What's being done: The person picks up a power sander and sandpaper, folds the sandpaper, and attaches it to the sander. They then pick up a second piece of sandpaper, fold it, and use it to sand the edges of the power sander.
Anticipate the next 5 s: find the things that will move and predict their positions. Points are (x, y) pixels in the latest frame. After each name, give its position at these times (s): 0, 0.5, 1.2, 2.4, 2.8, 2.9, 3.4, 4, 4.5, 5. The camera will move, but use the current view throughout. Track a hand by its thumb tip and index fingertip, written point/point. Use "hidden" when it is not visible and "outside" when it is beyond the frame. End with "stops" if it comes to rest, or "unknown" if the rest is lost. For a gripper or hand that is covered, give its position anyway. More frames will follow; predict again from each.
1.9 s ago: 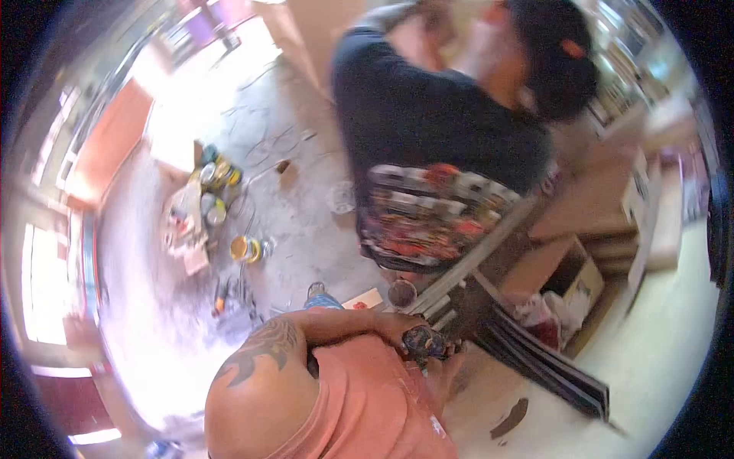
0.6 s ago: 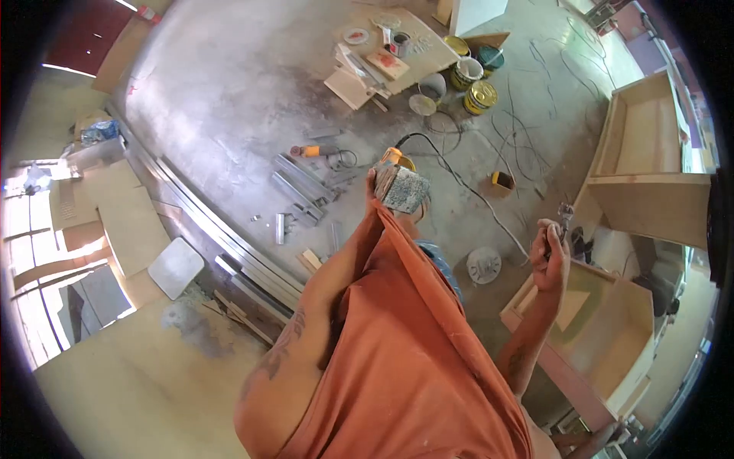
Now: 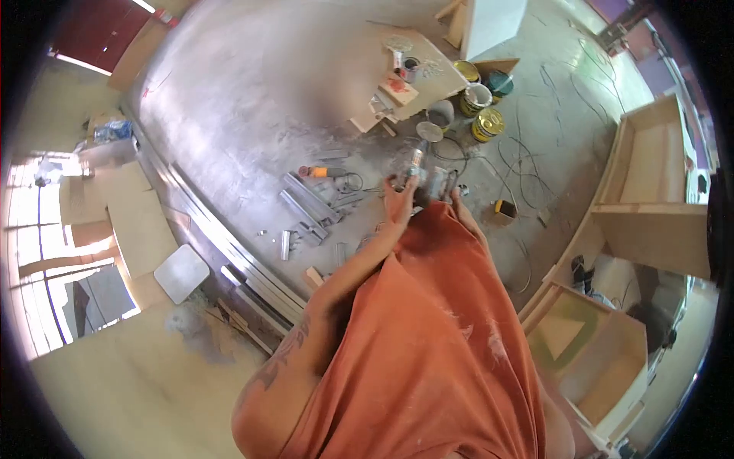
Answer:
orange and grey corded palm sander: (427, 179) (468, 243) (479, 279) (572, 148) (616, 99) (641, 91) (669, 101) (690, 134) (686, 143) (689, 135)
small worn sandpaper square: hidden hidden hidden hidden (614, 103) (639, 95) (665, 105) (693, 134) stops
left hand: (414, 177)/(397, 174) (414, 280)/(417, 277) (411, 222)/(419, 218) (564, 144)/(561, 146) (607, 96)/(606, 96) (634, 86)/(634, 88) (663, 89)/(659, 95) (692, 125)/(691, 132) (692, 136)/(691, 141) (692, 130)/(693, 137)
right hand: (453, 189)/(446, 186) (480, 232)/(469, 238) (499, 290)/(486, 276) (596, 169)/(589, 172) (629, 127)/(623, 123) (649, 113)/(643, 106) (677, 115)/(674, 107) (696, 138)/(695, 142) (692, 156)/(692, 162) (692, 146)/(693, 147)

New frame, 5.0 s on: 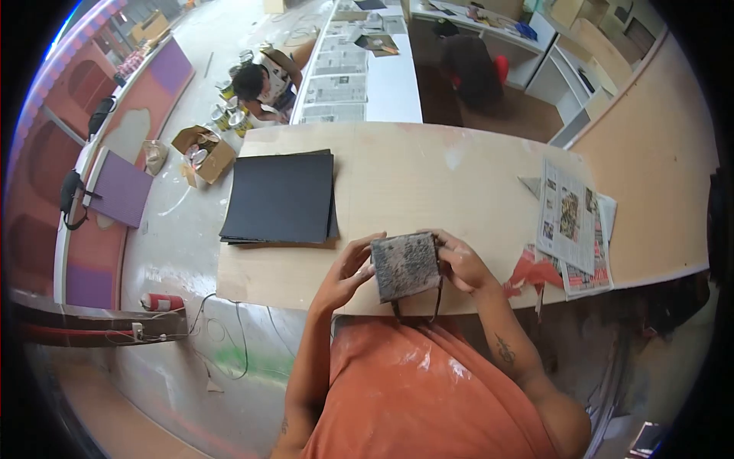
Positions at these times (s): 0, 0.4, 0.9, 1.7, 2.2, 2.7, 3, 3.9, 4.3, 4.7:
orange and grey corded palm sander: (404, 271) (387, 265) (388, 263) (383, 248) (382, 243) (402, 266) (396, 259) (387, 259) stops
small worn sandpaper square: (405, 266) (387, 260) (388, 259) (371, 238) (362, 225) (438, 166) (445, 195) stops
large black sandpaper sheet with olive backing: (279, 197) (279, 197) (279, 197) (279, 197) (279, 197) (279, 197) (279, 197) (262, 165) (215, 183) (244, 179)
left hand: (377, 268)/(378, 236) (358, 256)/(362, 231) (362, 253)/(369, 230) (361, 272)/(347, 250) (356, 260)/(349, 257) (377, 292)/(374, 287) (364, 293)/(354, 277) (236, 186)/(233, 187) (147, 183)/(153, 175) (150, 196)/(159, 180)
right hand: (435, 246)/(420, 231) (425, 252)/(397, 230) (415, 250)/(383, 232) (407, 270)/(416, 236) (406, 260)/(414, 239) (470, 166)/(470, 171) (471, 185)/(475, 166) (402, 268)/(391, 243) (402, 261)/(388, 236) (400, 256)/(384, 232)

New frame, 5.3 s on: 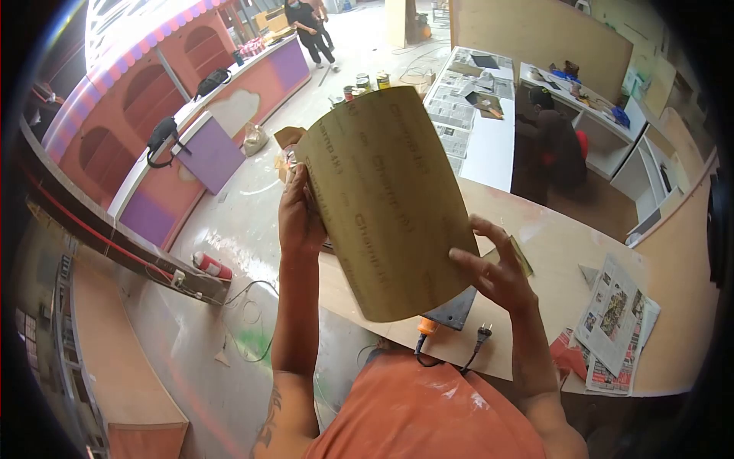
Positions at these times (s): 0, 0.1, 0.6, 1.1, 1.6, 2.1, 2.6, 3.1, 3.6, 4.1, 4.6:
large black sandpaper sheet with olive backing: (388, 204) (397, 211) (494, 317) (541, 339) (539, 350) (536, 350) (536, 364) (528, 386) (527, 333) (530, 345) (524, 350)
left hand: (299, 168)/(319, 154) (310, 168)/(330, 156) (459, 305)/(479, 276) (530, 323)/(528, 306) (521, 308)/(518, 311) (515, 311)/(514, 308) (519, 360)/(518, 353) (521, 374)/(527, 367) (526, 324)/(522, 336) (529, 326)/(528, 338) (518, 331)/(507, 336)
right hand: (459, 268)/(452, 258) (475, 282)/(466, 270) (567, 293)/(558, 286) (592, 340)/(615, 328) (591, 352)/(605, 340) (584, 357)/(582, 347) (584, 358)/(587, 352) (570, 361)/(570, 352) (589, 333)/(592, 303) (560, 346)/(557, 333) (563, 344)/(561, 347)

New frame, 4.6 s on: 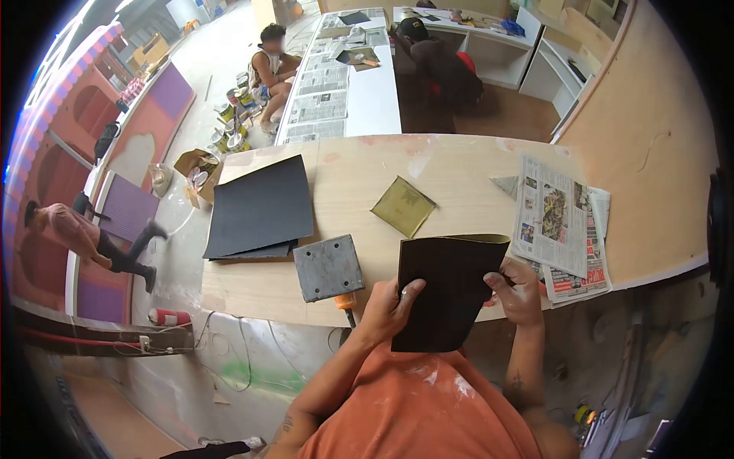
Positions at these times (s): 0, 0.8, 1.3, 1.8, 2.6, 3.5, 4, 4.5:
large black sandpaper sheet with olive backing: (447, 293) (441, 313) (427, 314) (427, 316) (420, 326) (426, 318) (452, 295) (459, 281)
left hand: (421, 279)/(416, 286) (411, 299)/(409, 305) (400, 303)/(397, 305) (403, 302)/(398, 305) (393, 313)/(386, 315) (399, 305)/(396, 301) (428, 294)/(426, 276) (436, 287)/(433, 271)
right hand: (484, 276)/(487, 278) (485, 302)/(496, 298) (476, 304)/(486, 294) (489, 306)/(495, 298) (482, 295)/(492, 295) (493, 283)/(500, 285) (497, 284)/(492, 269) (497, 288)/(489, 264)

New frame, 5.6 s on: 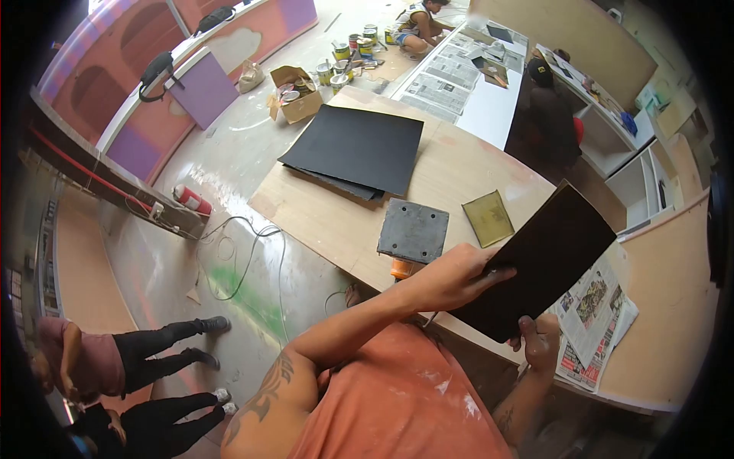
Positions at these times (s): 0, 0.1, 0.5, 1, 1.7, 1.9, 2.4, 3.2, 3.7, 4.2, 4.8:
small worn sandpaper square: (487, 219) (487, 219) hidden hidden hidden hidden (492, 211) (550, 291) (544, 301) (548, 312) (569, 308)
large black sandpaper sheet with olive backing: (539, 262) (538, 262) (593, 225) (536, 226) (504, 184) (471, 225) (455, 208) (511, 213) (523, 215) (543, 222) (529, 223)
left hand: (512, 273)/(513, 262) (514, 270)/(512, 262) (528, 229)/(527, 220) (492, 260)/(490, 233) (471, 227)/(471, 199) (433, 237)/(452, 221) (412, 216)/(443, 203) (487, 220)/(488, 206) (515, 253)/(512, 236) (528, 261)/(527, 240) (530, 283)/(533, 273)
right hand: (518, 319)/(517, 337) (512, 323)/(512, 340) (551, 292)/(534, 317) (495, 288)/(482, 306) (526, 270)/(518, 261) (505, 294)/(503, 275) (504, 225)/(517, 218) (516, 298)/(510, 301) (516, 302)/(508, 306) (521, 311)/(513, 312) (538, 301)/(526, 310)

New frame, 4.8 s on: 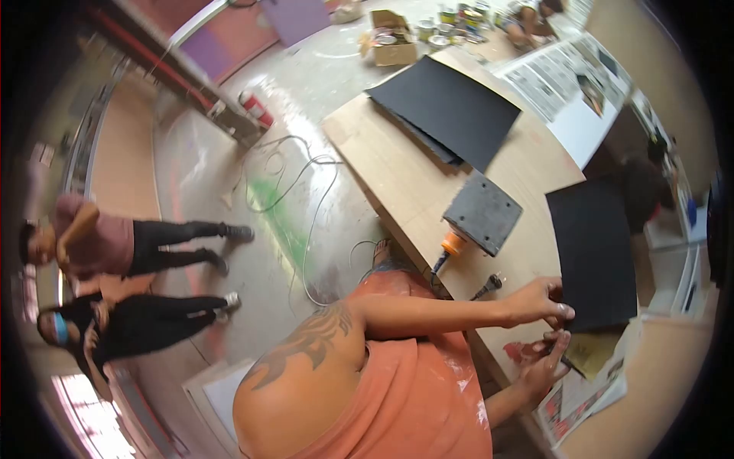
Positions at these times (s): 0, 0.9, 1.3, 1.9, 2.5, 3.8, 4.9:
small worn sandpaper square: (592, 352) (592, 342) (602, 338) (598, 353) (575, 370) (570, 347) (572, 362)
large black sandpaper sheet with olive backing: (593, 255) (621, 231) (601, 212) (604, 247) (613, 276) (609, 286) (611, 318)
left hand: (572, 312)/(576, 304) (575, 303)/(577, 294) (585, 278)/(573, 292) (584, 305)/(559, 324) (587, 321)/(558, 340) (584, 306)/(554, 319) (575, 321)/(550, 335)
right hand: (567, 333)/(553, 336) (572, 316)/(559, 313) (575, 319)/(571, 307) (577, 323)/(566, 316) (567, 336)/(556, 324) (568, 326)/(560, 318) (572, 335)/(560, 336)

